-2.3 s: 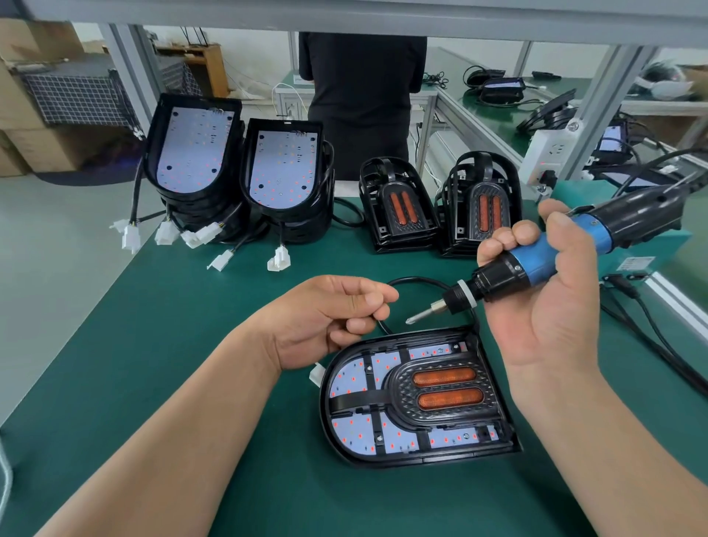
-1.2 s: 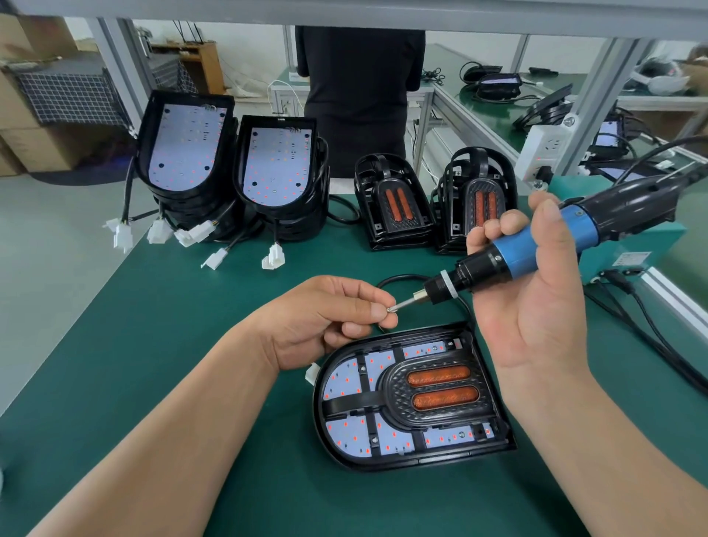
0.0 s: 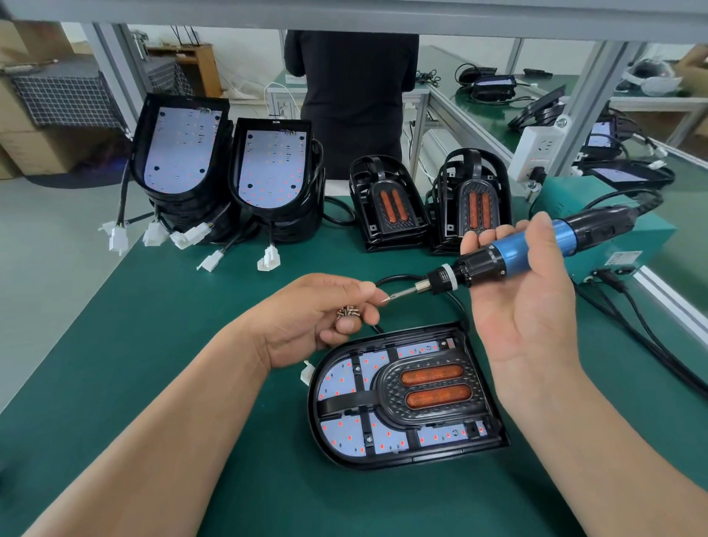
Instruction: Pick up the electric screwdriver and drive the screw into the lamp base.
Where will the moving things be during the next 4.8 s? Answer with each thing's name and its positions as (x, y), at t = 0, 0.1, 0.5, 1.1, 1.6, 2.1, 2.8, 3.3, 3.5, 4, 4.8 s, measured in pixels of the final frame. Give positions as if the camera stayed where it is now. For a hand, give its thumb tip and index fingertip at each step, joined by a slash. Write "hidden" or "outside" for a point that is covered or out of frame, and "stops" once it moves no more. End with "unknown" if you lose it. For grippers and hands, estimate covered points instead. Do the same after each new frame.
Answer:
blue and black electric screwdriver: (531, 247) (540, 245) (581, 236) (634, 285) (623, 292) (618, 303) (628, 306) (625, 297) (655, 273) (707, 286) (624, 323)
assembled black lamp with orange reflectors: (404, 396) (404, 396) (403, 396) (390, 379) stops
small silver screw: (385, 300) (392, 299) (416, 304) (458, 395) (458, 403) (457, 407) (459, 407) (460, 404) hidden hidden hidden
left hand: (378, 298)/(384, 308) (382, 306)/(384, 320) (382, 351)/(390, 343) (373, 334)/(380, 328) (372, 334)/(380, 327) (374, 334)/(382, 329) (382, 324)/(385, 326) stops
right hand: (529, 219)/(515, 228) (535, 216)/(523, 226) (565, 201)/(558, 208) (610, 256)/(595, 241) (583, 275)/(577, 244) (576, 288)/(568, 253) (570, 293)/(560, 272) (591, 277)/(558, 244) (678, 225)/(616, 226) (703, 240)/(685, 252) (595, 337)/(634, 339)

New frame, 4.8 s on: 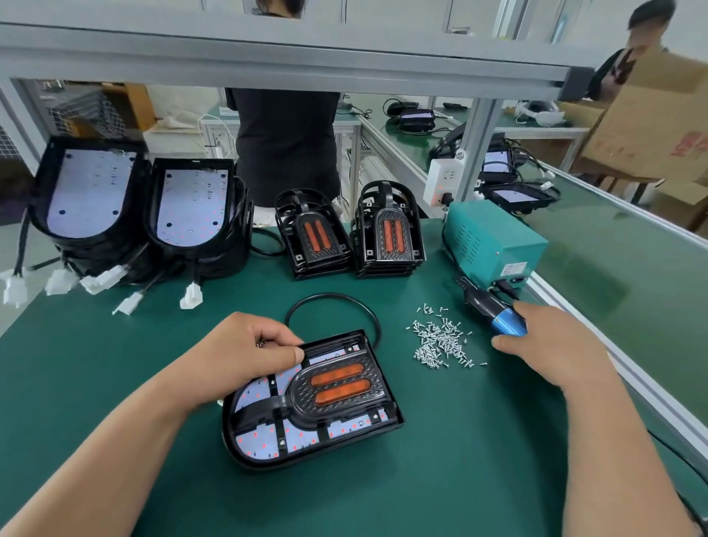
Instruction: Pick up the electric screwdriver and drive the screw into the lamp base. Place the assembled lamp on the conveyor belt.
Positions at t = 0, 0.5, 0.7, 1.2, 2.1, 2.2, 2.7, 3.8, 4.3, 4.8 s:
assembled black lamp with orange reflectors: (312, 399) (312, 401) (312, 401) (314, 401) (322, 326) (326, 327) (354, 308) outside outside outside
left hand: (301, 354)/(304, 353) (294, 324)/(293, 335) (277, 329)/(278, 335) (305, 352)/(292, 363) (289, 292)/(246, 330) (295, 295)/(261, 333) (256, 281)/(270, 322) (263, 289)/(275, 317) stops
right hand: (495, 340)/(523, 338) (490, 327)/(512, 304) (490, 304)/(503, 284) (387, 355)/(365, 347) (368, 300)/(347, 303) (362, 316)/(354, 296) (402, 294)/(391, 263) outside outside outside

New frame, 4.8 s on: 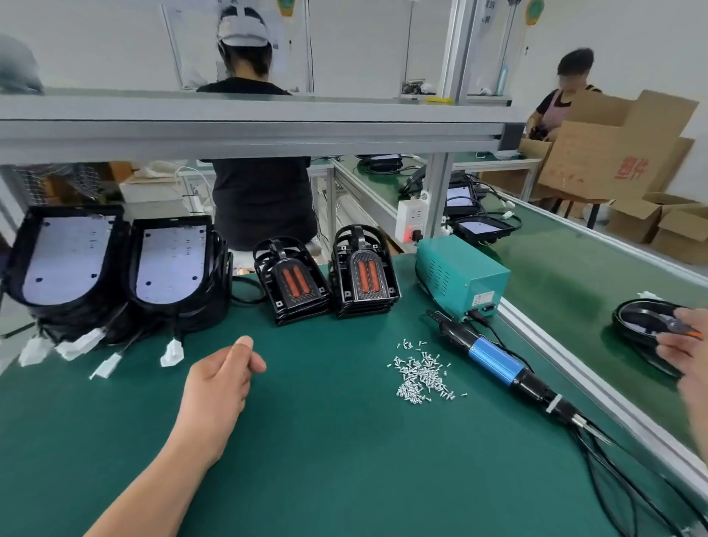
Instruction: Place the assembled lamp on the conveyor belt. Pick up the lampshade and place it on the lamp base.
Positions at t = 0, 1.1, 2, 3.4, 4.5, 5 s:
black lamp base with white LED board: (171, 264) (170, 262) (172, 256) (288, 416) (304, 423) (299, 422)
black lampshade with orange reflectors: (364, 267) (364, 267) (364, 267) (364, 267) (363, 264) (340, 295)
left hand: (245, 340)/(258, 372) (214, 334)/(232, 358) (215, 332)/(231, 361) (260, 371)/(247, 399) (265, 389)/(267, 399) (238, 346)/(266, 381)
right hand: (689, 311)/(686, 307) (204, 242)/(224, 228) (206, 211)/(207, 198) (364, 413)/(368, 413) (338, 285)/(382, 250) (347, 344)/(344, 276)

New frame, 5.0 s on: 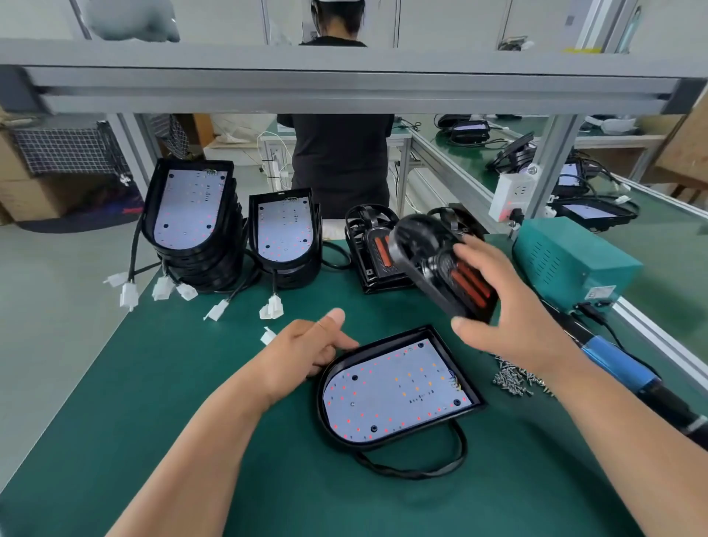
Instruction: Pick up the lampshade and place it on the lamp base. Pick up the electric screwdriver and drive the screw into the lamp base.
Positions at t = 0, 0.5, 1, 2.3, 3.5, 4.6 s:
blue and black electric screwdriver: (617, 363) (617, 363) (617, 363) (612, 363) (623, 292) (632, 249)
black lamp base with white LED board: (393, 391) (390, 399) (399, 395) (403, 412) stops
black lampshade with orange reflectors: (445, 269) (416, 372) (410, 387) (412, 403) stops
left hand: (339, 308)/(362, 345) (352, 310)/(340, 370) (369, 361)/(366, 366) (335, 324)/(346, 328) (338, 323)/(342, 323) (349, 332)/(347, 328)
right hand: (453, 321)/(451, 249) (468, 421)/(405, 343) (438, 421)/(398, 378) (585, 351)/(610, 332) (609, 269)/(597, 267) (636, 210)/(610, 229)

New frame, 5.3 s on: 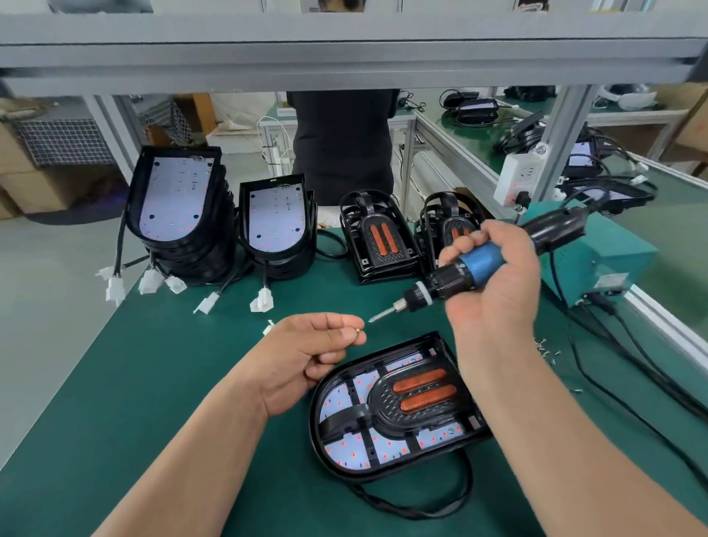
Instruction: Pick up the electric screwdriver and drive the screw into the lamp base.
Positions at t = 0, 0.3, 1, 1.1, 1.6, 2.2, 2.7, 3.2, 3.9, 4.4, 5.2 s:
blue and black electric screwdriver: (489, 260) (464, 262) (469, 267) (468, 267) (466, 269) (465, 269) (437, 274) (428, 278) (399, 286) (415, 290) (465, 277)
small silver screw: (360, 330) (357, 329) (358, 330) (359, 332) (360, 334) (356, 362) (351, 380) (346, 388) (337, 394) (341, 393) hidden
left hand: (353, 340)/(359, 330) (355, 342)/(359, 331) (355, 344)/(360, 330) (356, 344)/(361, 332) (354, 348)/(359, 335) (339, 358)/(348, 365) (337, 370)/(347, 369) (338, 372)/(348, 371) (343, 379)/(355, 373) (344, 381)/(358, 372) (338, 322)/(355, 327)
right hand: (473, 224)/(480, 230) (447, 230)/(453, 233) (455, 232)/(460, 236) (454, 233)/(459, 238) (455, 232)/(454, 241) (447, 236)/(447, 234) (411, 256)/(409, 241) (395, 265)/(391, 241) (359, 285)/(369, 283) (381, 287)/(367, 255) (451, 248)/(446, 239)

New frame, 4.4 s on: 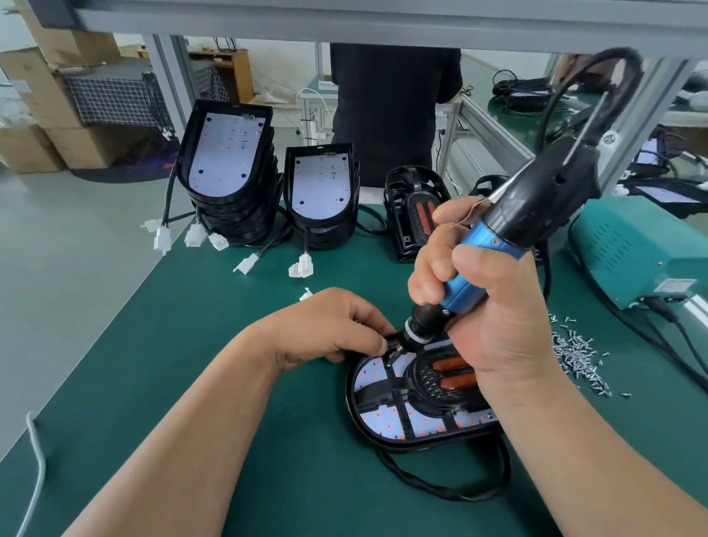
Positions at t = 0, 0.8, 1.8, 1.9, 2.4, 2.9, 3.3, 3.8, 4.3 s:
blue and black electric screwdriver: (482, 261) (526, 259) (532, 251) (532, 251) (528, 253) (523, 252) (518, 247) (518, 252) (522, 254)
left hand: (381, 352)/(395, 346) (378, 294)/(395, 302) (385, 310)/(391, 311) (384, 307)/(392, 310) (382, 311)/(394, 308) (381, 316)/(393, 310) (379, 313)/(388, 306) stops
right hand: (445, 256)/(433, 220) (515, 227)/(509, 217) (531, 209)/(526, 214) (529, 210)/(525, 214) (524, 212)/(522, 214) (517, 211)/(519, 215) (527, 204)/(510, 219) (512, 214)/(506, 223) (518, 214)/(510, 225)

